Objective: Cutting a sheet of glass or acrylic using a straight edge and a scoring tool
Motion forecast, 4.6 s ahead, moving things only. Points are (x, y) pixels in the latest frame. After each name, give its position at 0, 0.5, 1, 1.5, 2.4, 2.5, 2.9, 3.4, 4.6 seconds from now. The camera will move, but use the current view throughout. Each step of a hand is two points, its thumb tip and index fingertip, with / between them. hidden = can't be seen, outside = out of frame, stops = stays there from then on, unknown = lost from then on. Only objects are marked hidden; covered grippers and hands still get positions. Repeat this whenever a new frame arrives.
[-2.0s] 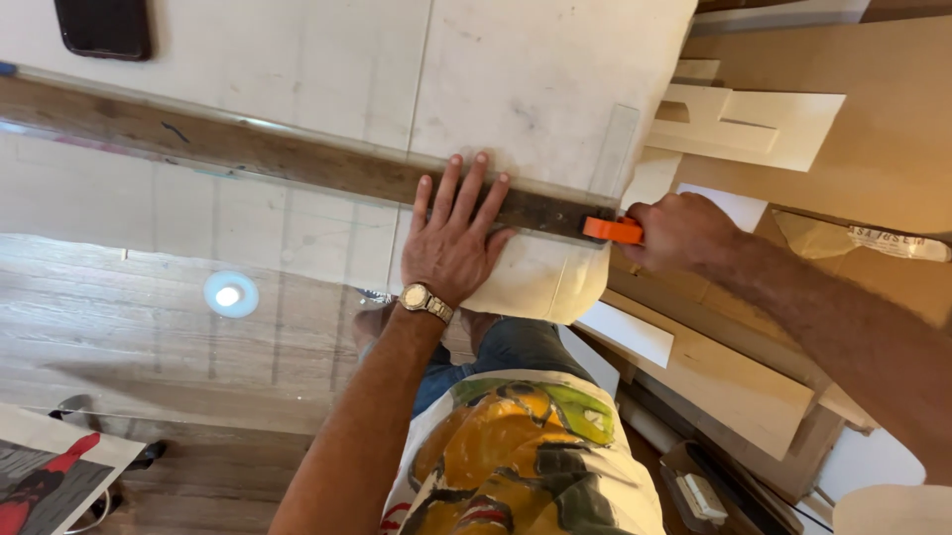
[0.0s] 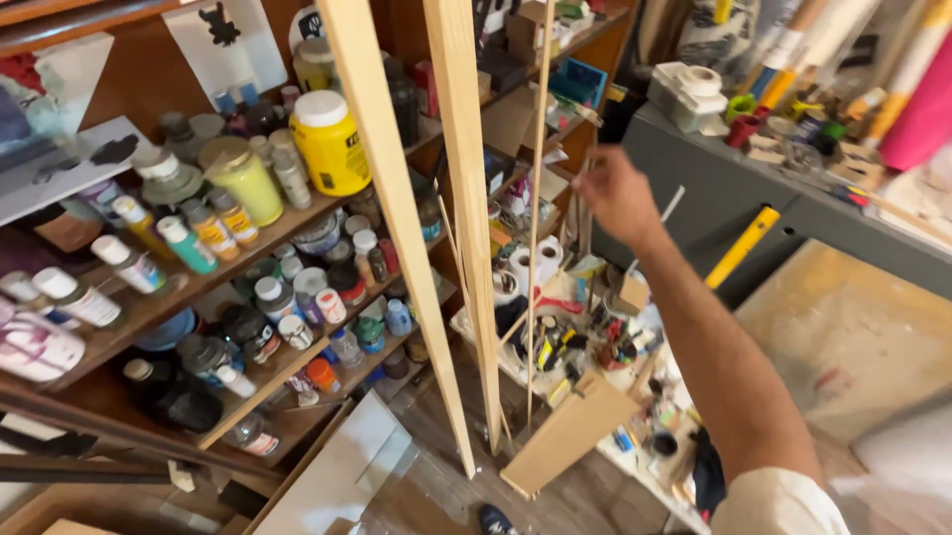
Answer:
right hand: (573, 188)/(585, 158) outside outside (401, 361)/(376, 350) outside outside unknown

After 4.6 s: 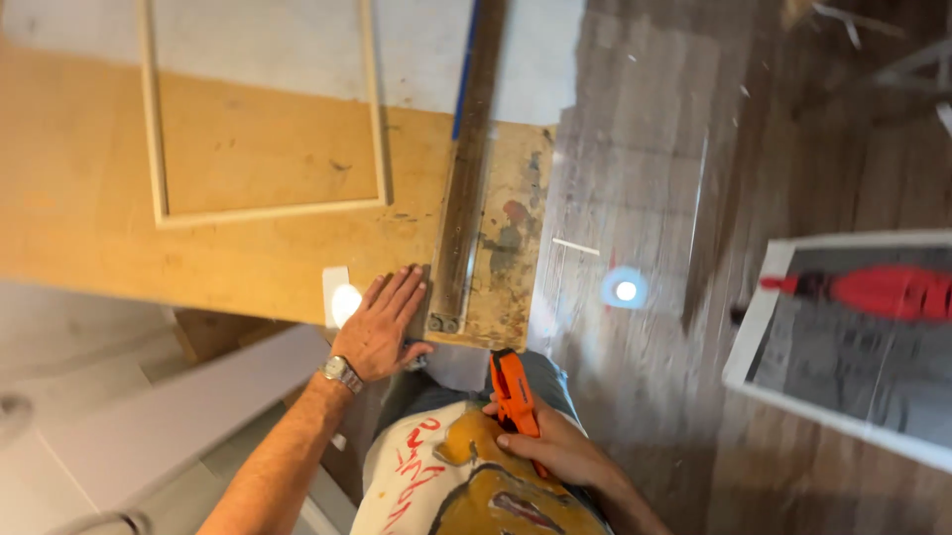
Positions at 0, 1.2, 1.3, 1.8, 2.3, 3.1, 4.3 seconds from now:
orange spring clamp: (513, 395) (439, 427) (442, 421) (435, 420) (438, 421) (428, 421) (426, 420)
left hand: (437, 350)/(424, 283) (427, 350)/(432, 296) (426, 352)/(432, 296) (434, 342)/(437, 279) (455, 303)/(464, 217) (430, 306)/(464, 215) (424, 296)/(463, 217)
right hand: (501, 442)/(489, 409) (410, 457)/(415, 425) (416, 455)/(420, 422) (411, 454)/(420, 430) (415, 454)/(422, 439) (407, 457)/(415, 437) (407, 455)/(414, 442)

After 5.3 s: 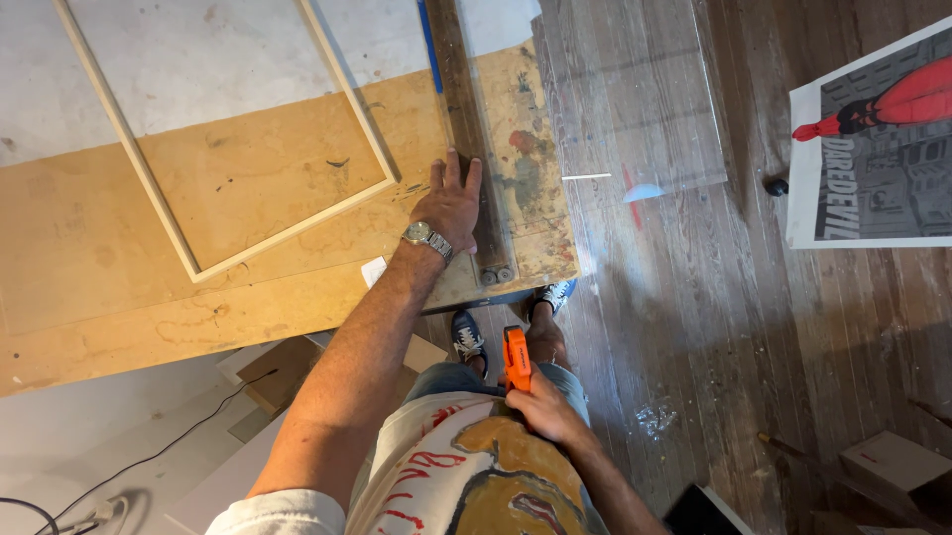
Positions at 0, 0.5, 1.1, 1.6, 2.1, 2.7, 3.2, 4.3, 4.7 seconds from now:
left hand: (468, 253)/(475, 161) (468, 253)/(473, 161) (447, 242)/(463, 166) (473, 269)/(467, 239) (477, 307)/(464, 250) (397, 292)/(431, 265) (449, 279)/(458, 231) (458, 220)/(496, 200) (463, 216)/(501, 202)

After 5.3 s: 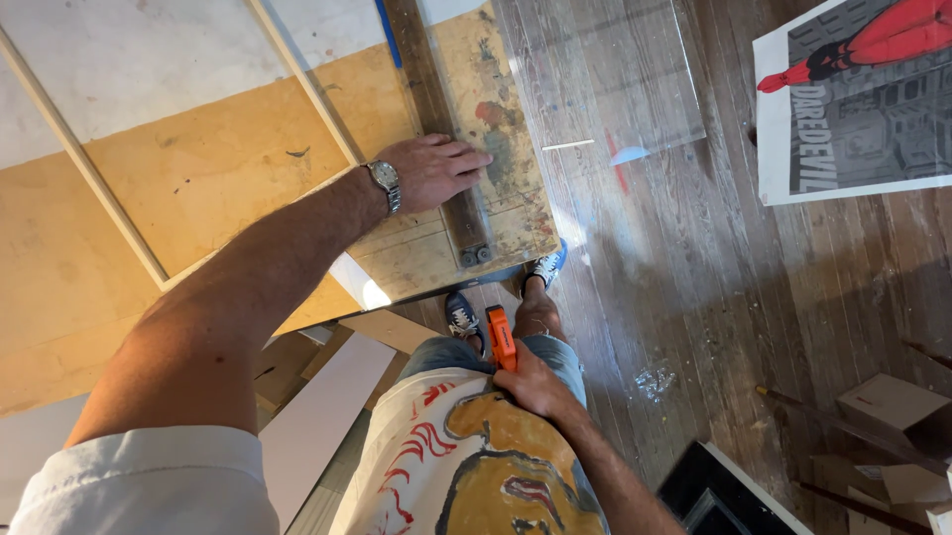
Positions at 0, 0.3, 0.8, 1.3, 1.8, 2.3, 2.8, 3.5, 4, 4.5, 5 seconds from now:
orange spring clamp: (501, 337) (494, 326) (484, 338) (488, 332) (493, 286) (482, 274) (486, 279) (541, 270) hidden hidden hidden
left hand: (444, 189)/(475, 176) (436, 193)/(475, 175) (435, 193)/(475, 175) (434, 200)/(475, 177) (435, 205)/(478, 175) (436, 195)/(478, 176) (435, 198)/(478, 176) (695, 174)/(705, 164) outside outside outside
right hand: (490, 376)/(497, 353) (483, 364)/(495, 341) (463, 376)/(479, 348) (483, 371)/(489, 351) (491, 326)/(501, 315) (476, 310)/(491, 295) (471, 313)/(497, 290) (772, 380)/(762, 399) (797, 210)/(784, 219) outside/(821, 18) outside

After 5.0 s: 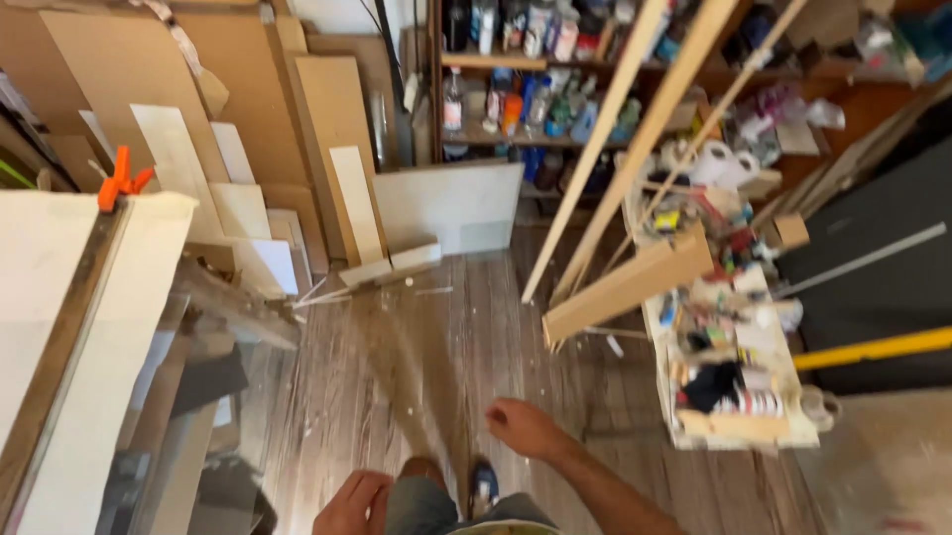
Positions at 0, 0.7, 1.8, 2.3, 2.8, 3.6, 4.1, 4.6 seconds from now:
pen-shaped glass cutter: hidden hidden outside (355, 174) (330, 224) (293, 335) (197, 321) (226, 316)
clear plastic tool packaging: hidden hidden outside (372, 172) (330, 216) (293, 327) (201, 329) (52, 342)
left hand: (384, 485)/(394, 484) (360, 298)/(367, 299) (402, 232)/(401, 232) (364, 200)/(355, 192) (330, 271)/(315, 266) (285, 380)/(270, 378) (195, 328)/(155, 336) (55, 361)/(10, 366)
right hand: (489, 423)/(490, 421) outside outside (394, 159)/(367, 136) (336, 157)/(327, 153) (306, 277)/(304, 264) (218, 278)/(215, 273) (216, 295)/(226, 300)

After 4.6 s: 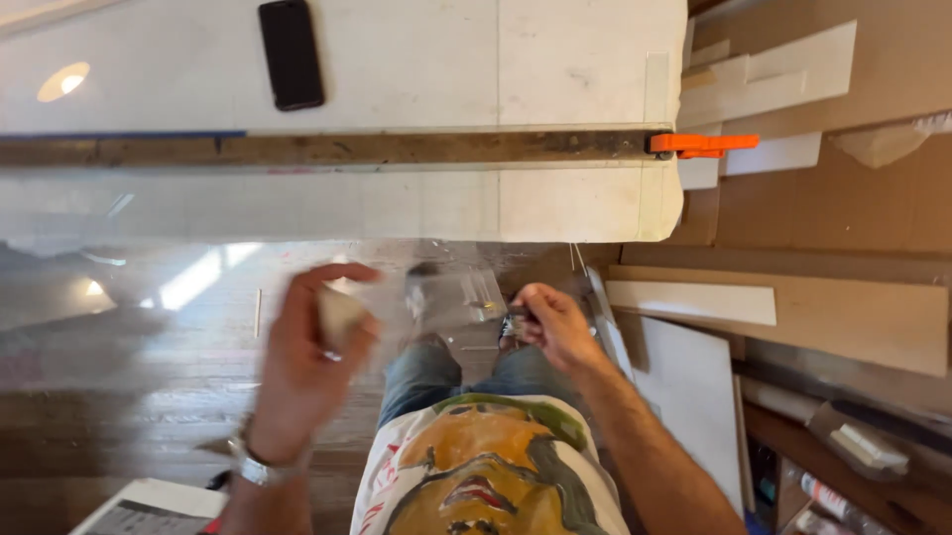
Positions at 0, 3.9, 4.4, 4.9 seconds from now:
pen-shaped glass cutter: (498, 312) (536, 157) stops
right hand: (525, 292)/(518, 309) (532, 145)/(533, 157) stops

